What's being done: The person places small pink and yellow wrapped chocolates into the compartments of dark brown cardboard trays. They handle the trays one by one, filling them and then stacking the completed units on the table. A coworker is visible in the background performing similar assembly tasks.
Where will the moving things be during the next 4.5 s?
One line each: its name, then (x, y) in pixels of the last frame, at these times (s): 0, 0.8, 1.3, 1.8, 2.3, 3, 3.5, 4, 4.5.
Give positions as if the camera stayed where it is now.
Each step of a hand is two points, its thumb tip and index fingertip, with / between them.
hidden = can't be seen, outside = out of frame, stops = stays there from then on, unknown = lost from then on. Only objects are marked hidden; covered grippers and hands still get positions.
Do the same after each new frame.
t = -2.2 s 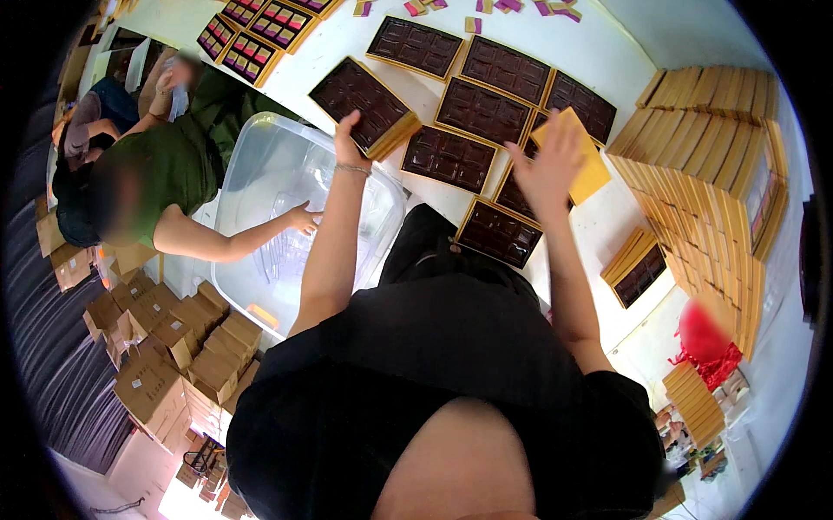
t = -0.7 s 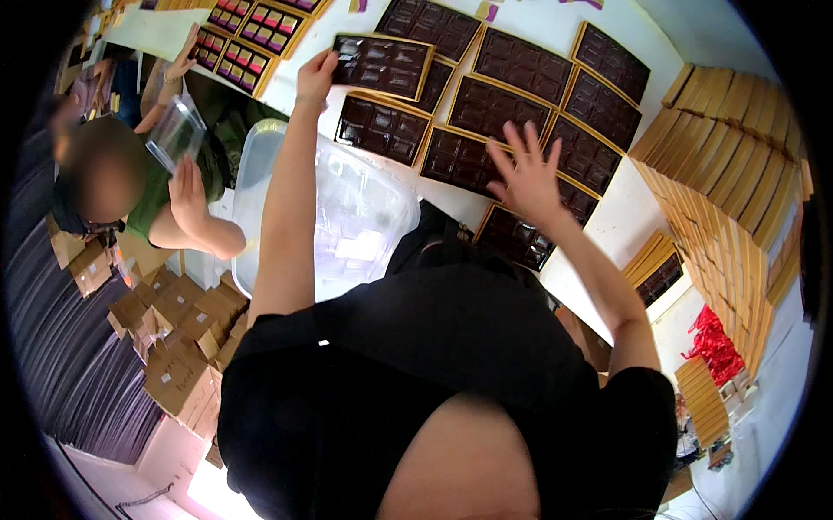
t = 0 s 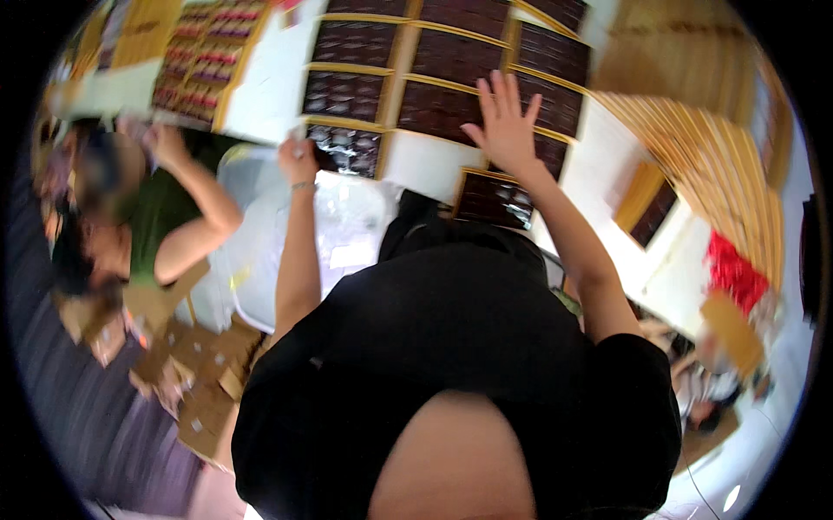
dark brown tray with gold rim: (557, 9) (557, 9) (557, 9) (557, 9) (557, 9) (557, 9) (564, 8) (578, 22) (578, 22)
dark brown tray with gold rim: (495, 200) (414, 168) (434, 160) stops
dark brown tray with gold rim: (652, 212) (652, 212) (652, 212) (656, 207) (640, 210) (613, 234) (617, 225) (615, 211) (615, 180)
left hand: (314, 134)/(299, 125) (353, 120)/(337, 90) (412, 150)/(408, 113) (433, 120)/(428, 79) unknown
right hand: (474, 125)/(496, 85) (416, 198)/(420, 147) (500, 196)/(525, 162) (621, 199)/(666, 204) (610, 220)/(653, 213) (579, 252)/(629, 240) (581, 236)/(630, 230) (585, 229)/(627, 212) (602, 269)/(633, 239)

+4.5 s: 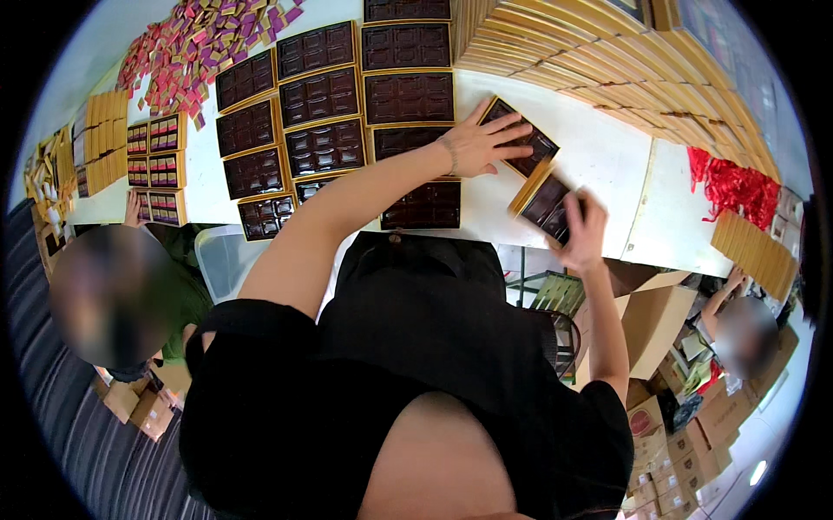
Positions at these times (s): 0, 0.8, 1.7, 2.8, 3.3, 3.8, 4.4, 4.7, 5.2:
dark brown tray with gold rim: (518, 136) (500, 101) stops
dark brown tray with gold rim: (549, 205) (492, 155) (486, 100) (486, 100) (486, 100) (486, 100) hidden hidden hidden
pink and yellow wrapped chocolate: hidden hidden hidden hidden hidden hidden hidden (255, 68) (234, 79)
left hand: (493, 166)/(517, 143) (450, 126)/(444, 86) (164, 88)/(158, 104) (154, 74)/(156, 83) (191, 73)/(164, 76) (201, 128)/(189, 117) (203, 105)/(197, 98) (207, 97)/(203, 89) (232, 77)/(225, 81)
right hand: (550, 236)/(564, 190) (505, 151)/(519, 120) (174, 45)/(177, 32) (158, 61)/(178, 56) (166, 76)/(165, 74) (200, 71)/(189, 72) (201, 76)/(198, 70) (262, 62)/(263, 54) (258, 94)/(249, 72)

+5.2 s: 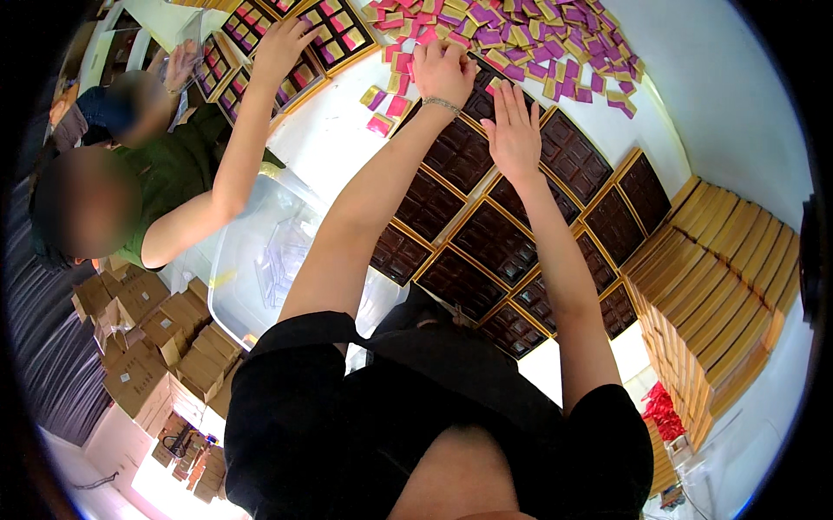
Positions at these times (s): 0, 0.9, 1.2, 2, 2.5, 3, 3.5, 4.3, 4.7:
pink and yellow wrapped chocolate: hidden (528, 68) (522, 105) (521, 111) stops
pink and yellow wrapped chocolate: hidden hidden (432, 81) (429, 117) stops
pink and yellow wrapped chocolate: hidden hidden hidden hidden (419, 43) (473, 146) (466, 139) (468, 140) (454, 133)
pink and yellow wrapped chocolate: hidden hidden hidden hidden hidden (348, 177) (348, 177) (348, 177) (356, 156)
left hand: (473, 63)/(463, 58) (446, 39)/(456, 23) (435, 87)/(430, 75) (434, 114)/(419, 99) (401, 77)/(384, 72) (402, 147)/(405, 135) (397, 152)/(395, 143) (394, 151)/(388, 141) (386, 126)/(389, 112)
right hand: (485, 117)/(499, 89) (525, 67)/(531, 65) (524, 110)/(528, 99) (505, 125)/(529, 100) (428, 59)/(430, 57) (475, 141)/(479, 130) (476, 139)/(471, 135) (470, 139)/(469, 132) (451, 148)/(454, 129)

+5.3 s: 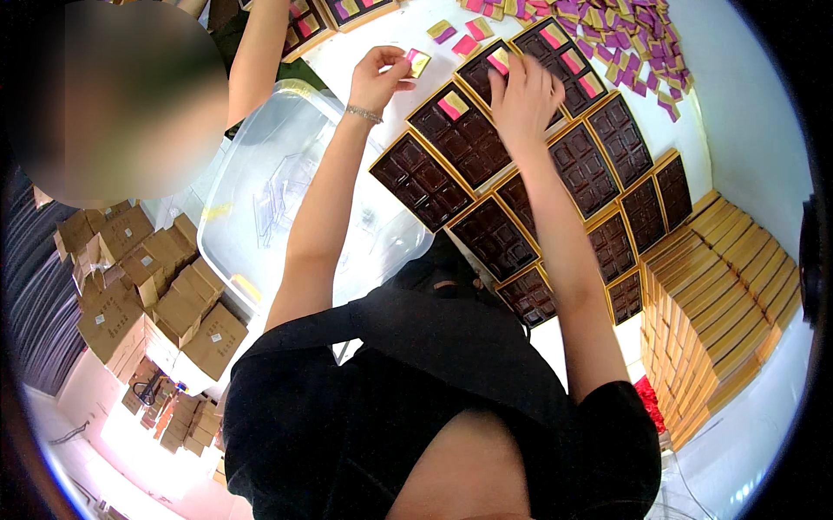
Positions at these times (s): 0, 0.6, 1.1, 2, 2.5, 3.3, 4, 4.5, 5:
pink and yellow wrapped chocolate: (415, 62) (478, 127) stops
pink and yellow wrapped chocolate: hidden (524, 81) (540, 109) stops
pink and yellow wrapped chocolate: (465, 45) (465, 45) (465, 45) (460, 23) (404, 67) (411, 153) stops
pink and yellow wrapped chocolate: hidden hidden hidden hidden (486, 11) (430, 173) stops
pink and yellow wrapped chocolate: hidden hidden hidden hidden hidden hidden hidden outside (513, 137)
left hand: (408, 62)/(409, 46) (474, 128)/(471, 119) (479, 173)/(485, 127) (448, 14)/(453, 11) (395, 62)/(400, 54) (408, 146)/(398, 129) (409, 127)/(392, 104) (469, 6)/outside (441, 127)/(453, 116)
right hand: (490, 74)/(512, 58) (518, 77)/(531, 69) (524, 119)/(541, 101) (522, 105)/(529, 79) (498, 8)/outside (429, 188)/(434, 170) (444, 163)/(452, 132) outside (517, 132)/(511, 123)

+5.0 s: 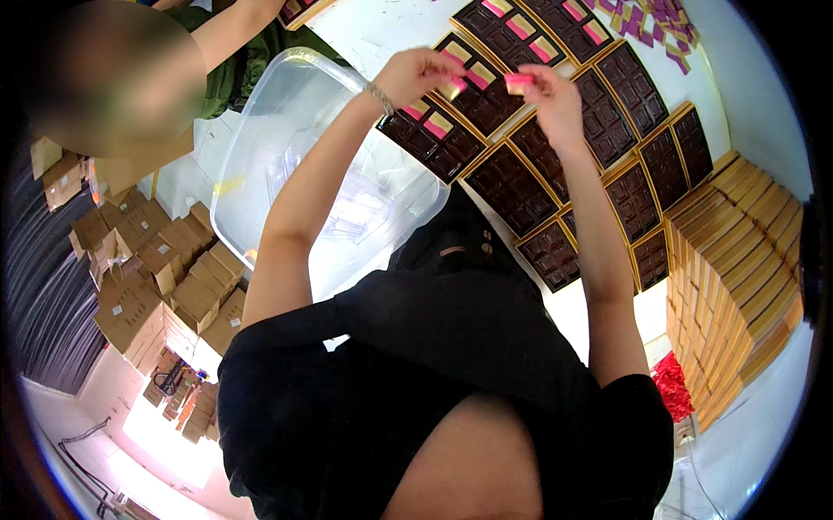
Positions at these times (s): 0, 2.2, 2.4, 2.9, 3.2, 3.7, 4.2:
pink and yellow wrapped chocolate: (452, 87) (459, 144) stops
pink and yellow wrapped chocolate: (519, 83) (502, 95) (506, 102) stops
pink and yellow wrapped chocolate: hidden hidden hidden hidden (650, 91) (632, 81) (643, 87)
left hand: (446, 78)/(457, 67) (466, 184)/(467, 142) (446, 85)/(464, 66) outside (630, 52)/(627, 42) (607, 88)/(624, 70) outside
right hand: (523, 79)/(516, 71) (494, 131)/(502, 98) (522, 64)/(524, 58) outside (653, 89)/(657, 83) (605, 94)/(634, 81) outside

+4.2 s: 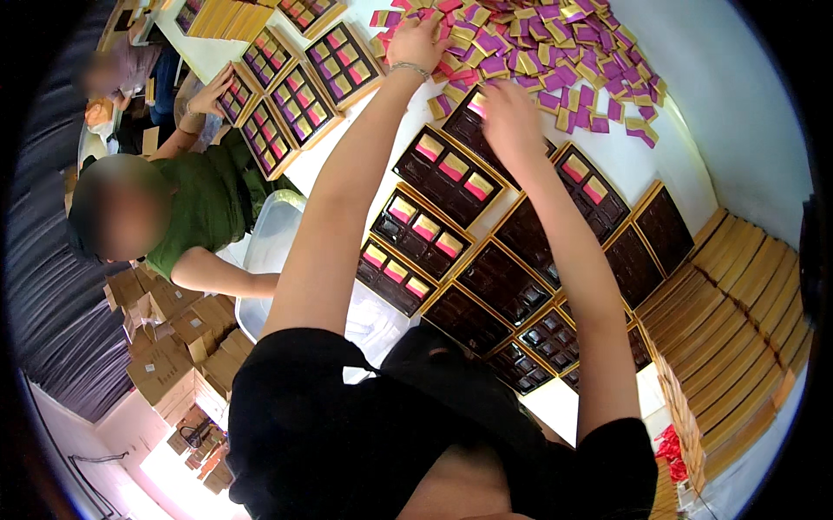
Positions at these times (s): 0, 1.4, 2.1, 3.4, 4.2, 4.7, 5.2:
pink and yellow wrapped chocolate: hidden hidden hidden hidden hidden (394, 55) (490, 176)
pink and yellow wrapped chocolate: hidden hidden hidden hidden hidden (411, 44) (595, 187)
left hand: (446, 37)/(435, 19) (519, 253)/(538, 215) (431, 53)/(418, 33) (588, 233)/(609, 208) (397, 74)/(399, 44) (399, 73)/(391, 44) (494, 176)/(503, 167)
right hand: (490, 106)/(488, 93) (530, 253)/(552, 228) (439, 34)/(440, 32) (659, 203)/(668, 197) (570, 107)/(571, 90) (416, 56)/(410, 48) (603, 187)/(606, 176)

